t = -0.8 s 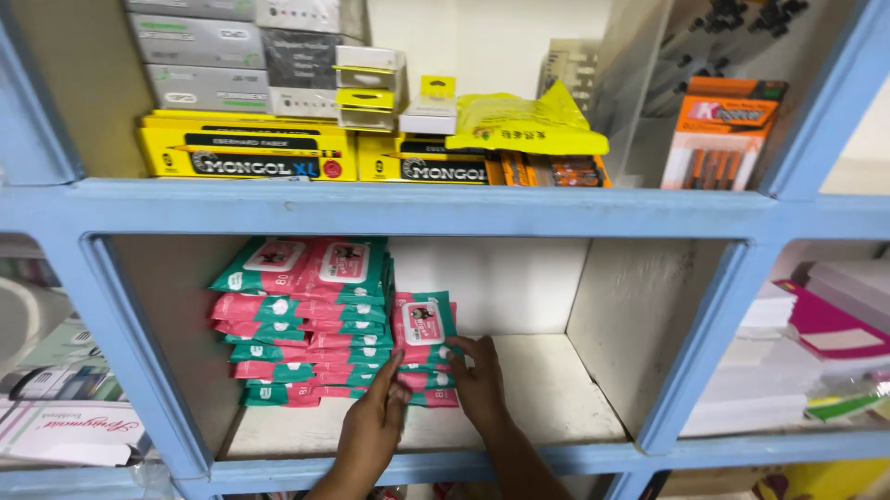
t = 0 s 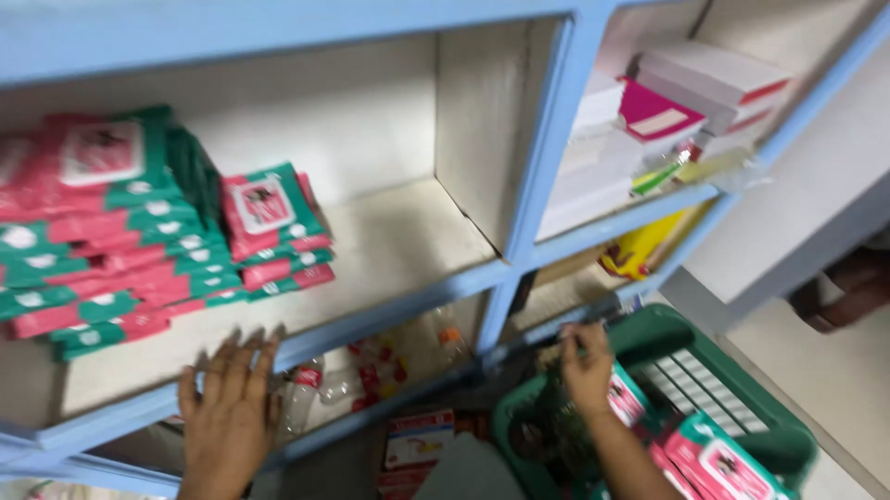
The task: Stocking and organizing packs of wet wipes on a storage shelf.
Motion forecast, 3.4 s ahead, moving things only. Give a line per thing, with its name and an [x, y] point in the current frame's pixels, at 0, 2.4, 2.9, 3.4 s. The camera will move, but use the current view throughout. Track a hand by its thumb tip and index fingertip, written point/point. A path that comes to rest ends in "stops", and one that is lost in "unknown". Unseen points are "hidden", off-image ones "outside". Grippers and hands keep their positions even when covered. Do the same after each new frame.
left hand: [278, 399]/[270, 343] [254, 394]/[252, 343] [280, 410]/[269, 367] [308, 432]/[310, 397]

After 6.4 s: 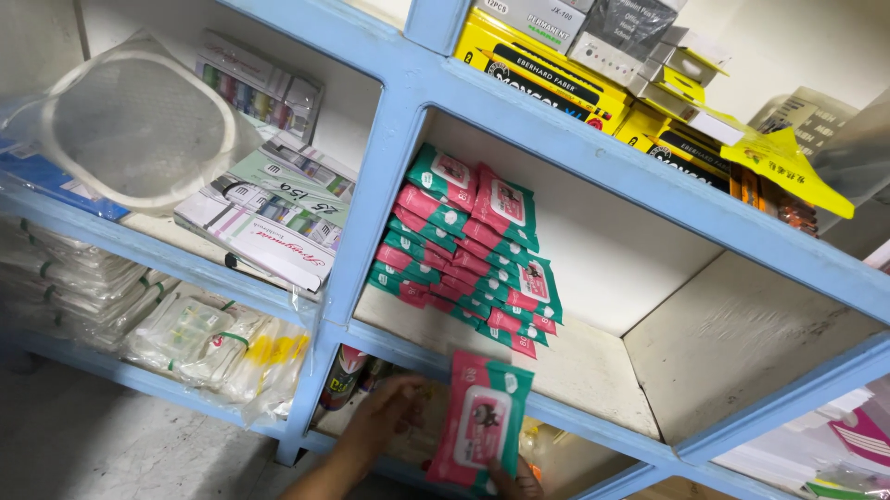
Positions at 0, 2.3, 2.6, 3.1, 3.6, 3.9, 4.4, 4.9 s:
pink and teal wet wipes pack: [481, 424] [529, 391] [557, 341] [542, 291] [546, 278] [549, 276] [548, 277] [541, 276]
left hand: [408, 389]/[422, 386] [475, 419]/[486, 391] [511, 375]/[519, 345] [510, 333]/[520, 299] [515, 332]/[528, 297] [511, 337]/[527, 302] [509, 352]/[515, 312] [516, 368]/[524, 356]

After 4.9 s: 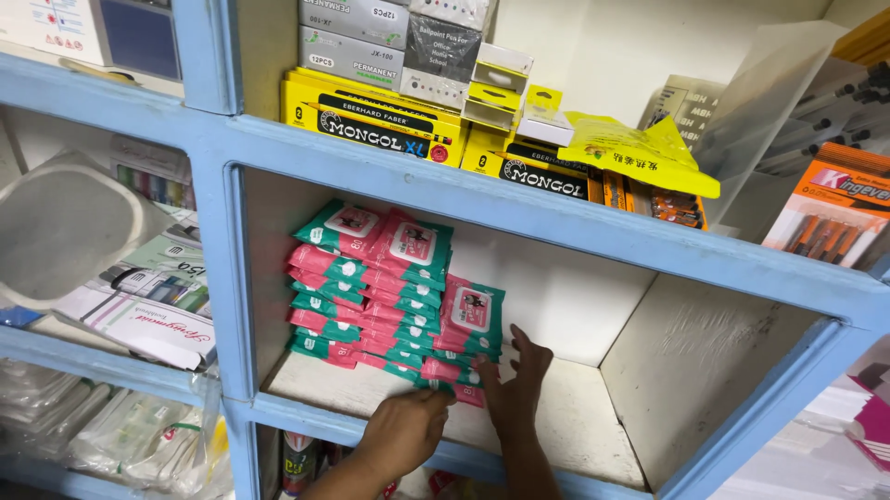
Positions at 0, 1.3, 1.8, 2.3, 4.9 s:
left hand: [441, 416]/[450, 402] outside outside outside outside/[339, 447]

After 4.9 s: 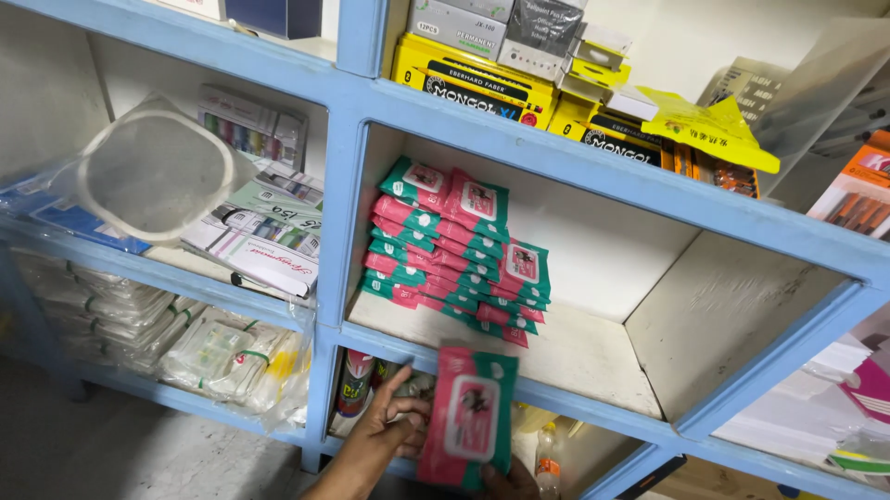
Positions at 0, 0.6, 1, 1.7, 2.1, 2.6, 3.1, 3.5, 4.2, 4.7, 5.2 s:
pink and teal wet wipes pack: hidden [479, 394] [475, 392] [505, 347] [552, 302] [536, 261] [535, 250] [530, 246] [529, 259] stops
left hand: [415, 420]/[411, 374] [435, 434]/[442, 404] [429, 430]/[438, 403] [452, 386]/[472, 359] [501, 348]/[524, 313] [511, 316]/[524, 279] [464, 378]/[472, 357] [484, 394]/[490, 382] [482, 407]/[500, 381] [483, 407]/[504, 376] [479, 405]/[504, 374]

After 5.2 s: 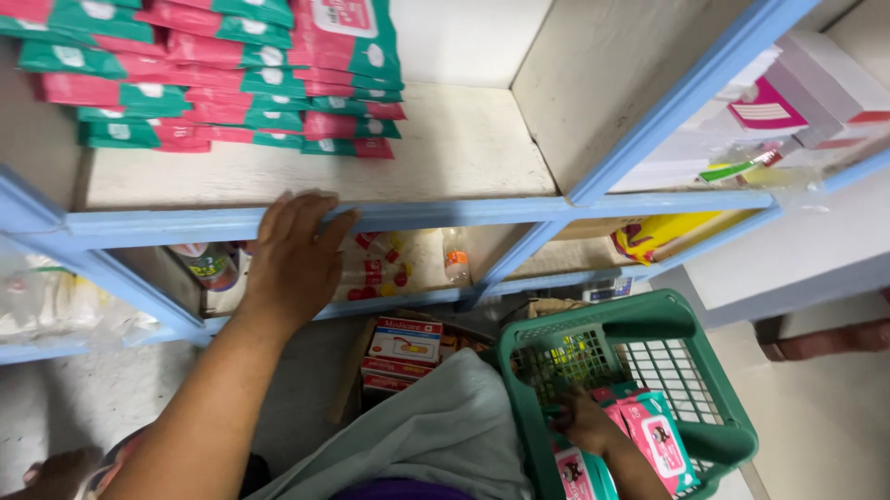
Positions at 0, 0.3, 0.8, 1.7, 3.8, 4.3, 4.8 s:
pink and teal wet wipes pack: [578, 475] [573, 465] [569, 473] [406, 329] [298, 251] [291, 224] [284, 196]
left hand: [335, 257]/[354, 212] [335, 259]/[354, 214] [334, 251]/[355, 209] [337, 349]/[349, 305] [276, 285]/[269, 244] unknown
right hand: [552, 427]/[547, 397] [574, 447]/[588, 436] [571, 477]/[586, 475] [428, 332]/[431, 294] unknown

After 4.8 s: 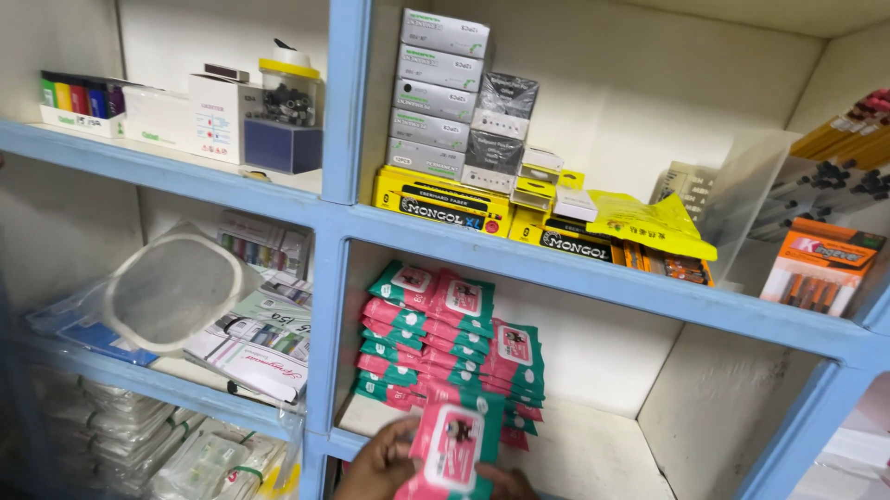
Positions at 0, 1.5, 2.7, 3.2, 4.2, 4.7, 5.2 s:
pink and teal wet wipes pack: [453, 444] [405, 274] [429, 285] stops
left hand: [418, 466]/[418, 423] [401, 345]/[390, 295] outside outside outside outside outside
right hand: [482, 458]/[470, 455] [427, 290]/[427, 276] [519, 454]/[516, 424] outside outside unknown

